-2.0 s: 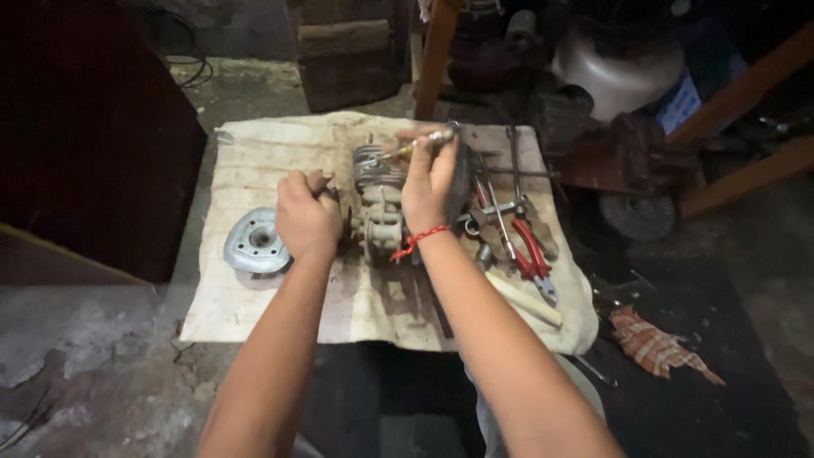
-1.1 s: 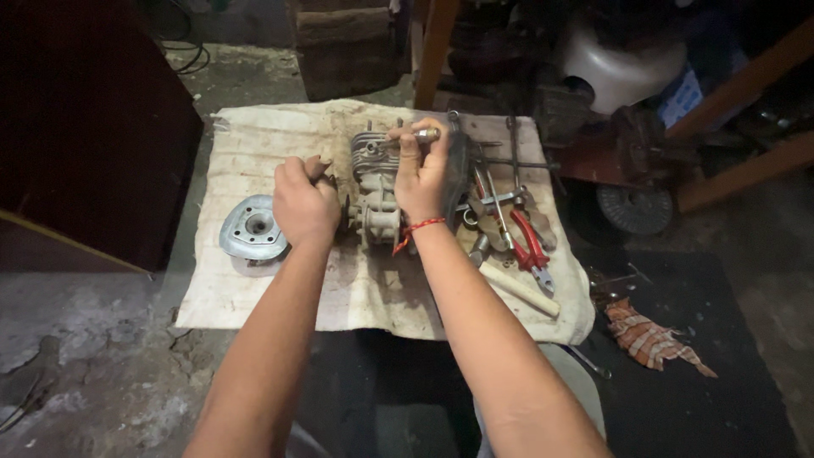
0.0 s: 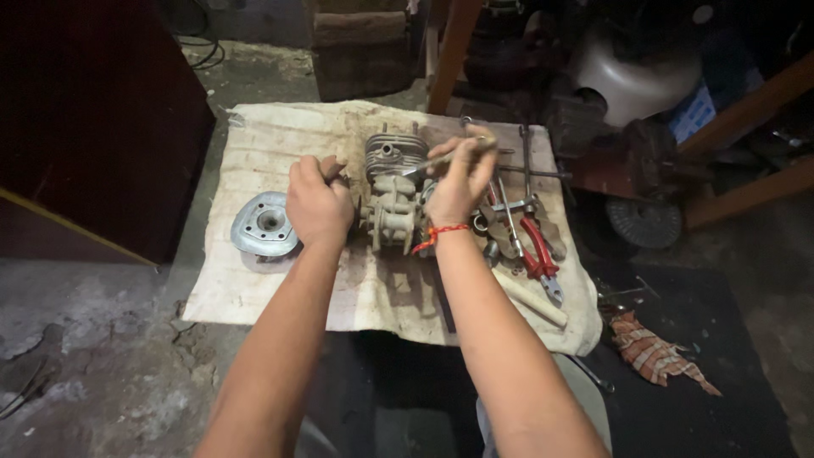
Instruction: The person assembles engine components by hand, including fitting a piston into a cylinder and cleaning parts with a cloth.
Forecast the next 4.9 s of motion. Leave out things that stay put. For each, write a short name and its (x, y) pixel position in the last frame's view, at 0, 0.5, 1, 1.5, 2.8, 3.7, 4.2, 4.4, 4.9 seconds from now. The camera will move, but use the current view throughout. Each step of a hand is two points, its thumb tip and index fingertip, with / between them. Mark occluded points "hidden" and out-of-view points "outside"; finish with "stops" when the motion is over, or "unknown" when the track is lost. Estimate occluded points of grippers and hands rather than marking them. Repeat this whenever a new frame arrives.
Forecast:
small wooden-handled brush: (445, 156) (421, 146) (435, 125) (392, 150) (451, 151) (455, 147) (436, 150) (415, 155) (458, 135)
piece of brown sandpaper: (336, 169) (337, 172) (336, 171) (337, 172) (374, 197) stops
left hand: (335, 174)/(321, 169) (333, 175)/(321, 171) (335, 178)/(323, 170) (336, 175)/(320, 171) (377, 193)/(373, 163) (370, 199)/(365, 187) (371, 199)/(364, 189) (371, 200)/(363, 188) (365, 202)/(361, 188)
right hand: (470, 140)/(467, 127) (410, 152)/(420, 125) (418, 144)/(439, 111) (385, 156)/(383, 142) (429, 146)/(449, 141) (432, 140)/(447, 135) (416, 150)/(427, 141) (393, 157)/(396, 145) (430, 142)/(429, 134)

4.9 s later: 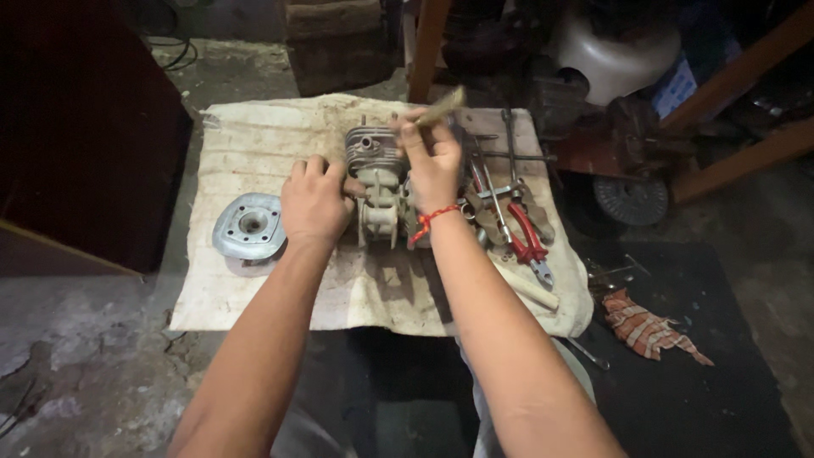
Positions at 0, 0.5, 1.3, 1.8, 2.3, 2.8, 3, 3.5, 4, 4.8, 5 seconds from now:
small wooden-handled brush: (432, 116) (389, 141) (394, 130) (418, 133) (406, 135) (406, 100) (380, 112) stops
piece of brown sandpaper: (355, 188) (356, 188) (357, 188) (353, 188) (354, 188) (344, 179) (341, 178) (327, 179) (348, 174) (359, 180) (365, 161)
left hand: (346, 192)/(341, 178) (349, 193)/(343, 180) (349, 191)/(343, 178) (343, 194)/(340, 177) (346, 193)/(340, 179) (344, 181)/(323, 164) (339, 182)/(328, 168) (348, 179)/(320, 161) (335, 179)/(330, 168) (347, 193)/(351, 169) (351, 187)/(342, 141)
right hand: (407, 125)/(406, 118) (367, 142)/(369, 136) (370, 135)/(369, 131) (394, 136)/(394, 131) (384, 136)/(384, 133) (385, 128)/(421, 109) (364, 153)/(363, 133) (430, 127)/(428, 127) (362, 184)/(348, 174) (384, 187)/(367, 184) (386, 164)/(379, 155)

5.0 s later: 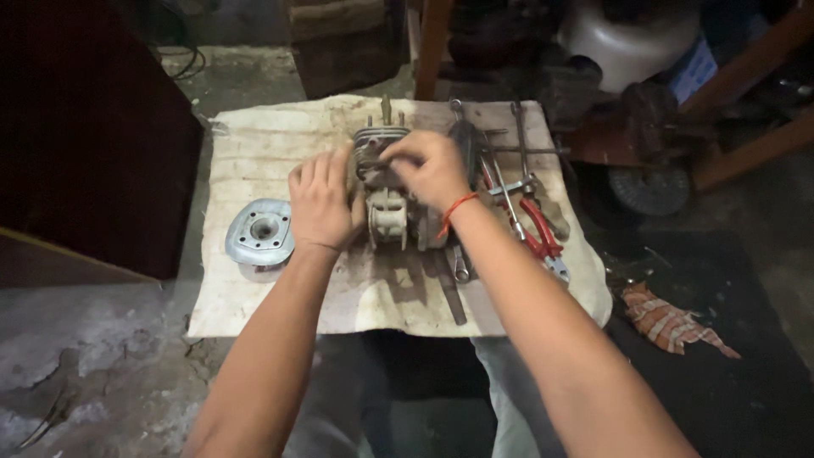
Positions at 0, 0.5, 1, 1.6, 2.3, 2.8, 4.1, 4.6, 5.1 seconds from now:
piece of brown sandpaper: (374, 162) (382, 159) (375, 168) (394, 159) (391, 155) (388, 159) (366, 169) (375, 170) (381, 167)
left hand: (360, 188)/(350, 142) (358, 194)/(372, 162) (363, 191)/(365, 172) (362, 194)/(366, 170) (364, 185)/(377, 179) (360, 189)/(373, 178) (362, 182)/(363, 173) stops
right hand: (395, 164)/(387, 155) (393, 162)/(385, 147) (378, 171)/(384, 162) (409, 144)/(416, 139) (402, 151)/(407, 147) (400, 154)/(403, 152) (379, 177)/(377, 166) (395, 170)/(385, 164) (400, 166)/(393, 160)

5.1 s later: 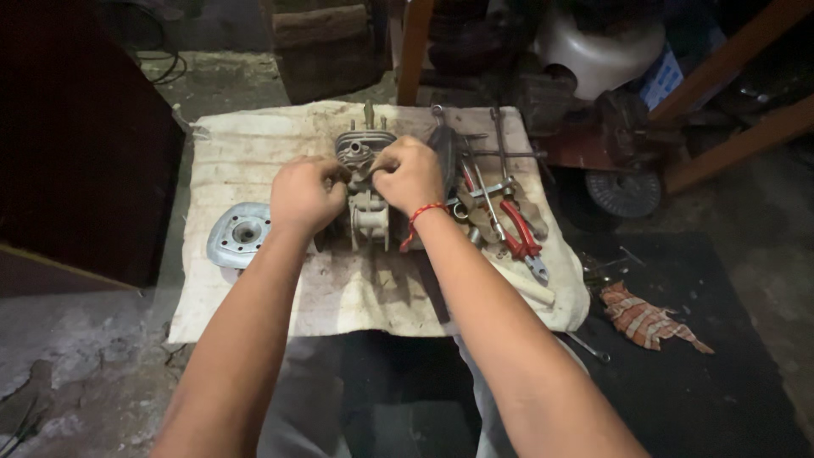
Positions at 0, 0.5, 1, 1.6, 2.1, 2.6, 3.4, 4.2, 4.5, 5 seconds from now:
piece of brown sandpaper: (362, 173) (385, 165) (376, 156) (384, 167) (382, 164) (367, 169) (365, 177) hidden hidden hidden
right hand: (381, 171)/(375, 166) (402, 172)/(389, 160) (381, 165)/(387, 150) (381, 175)/(374, 155) (380, 167)/(379, 151) (366, 175)/(365, 163) (390, 186)/(368, 183) (383, 163)/(387, 163) (396, 138)/(392, 126) (392, 180)/(392, 165)

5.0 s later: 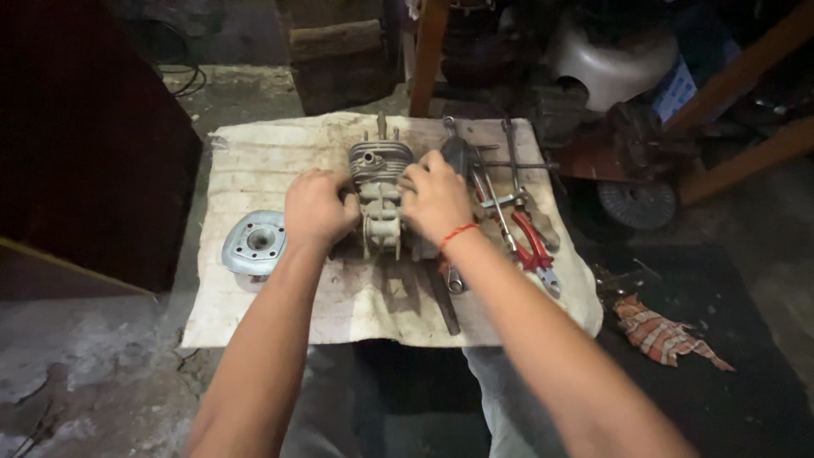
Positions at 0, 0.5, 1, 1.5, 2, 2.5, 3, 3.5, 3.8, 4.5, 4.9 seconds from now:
right hand: (405, 191)/(406, 176) (403, 205)/(405, 163) (438, 195)/(465, 156) (427, 243)/(402, 202) (436, 308)/(422, 297) (418, 223)/(422, 199) (417, 180)/(418, 185) (406, 244)/(421, 189) (402, 196)/(421, 177) (412, 175)/(420, 189) (405, 253)/(428, 199)

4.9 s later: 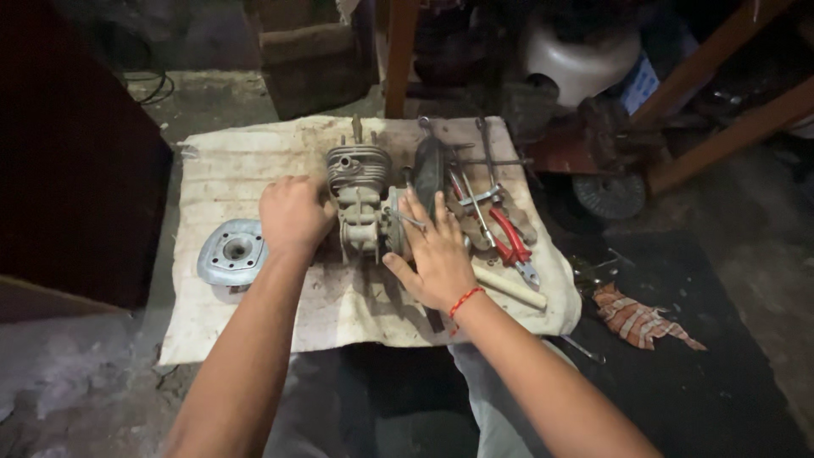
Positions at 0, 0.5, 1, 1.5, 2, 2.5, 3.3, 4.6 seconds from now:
left hand: (326, 198)/(323, 194) (325, 201)/(320, 194) (329, 204)/(333, 191) (401, 198)/(394, 199) (391, 208)/(384, 208) (390, 211)/(381, 208) (392, 206)/(385, 206) (388, 204)/(383, 203)
right hand: (383, 255)/(404, 199) (390, 211)/(404, 172) (385, 257)/(410, 183) (406, 246)/(398, 189) (404, 217)/(396, 189) (406, 191)/(403, 183) (405, 181)/(400, 166) (404, 184)/(405, 176)

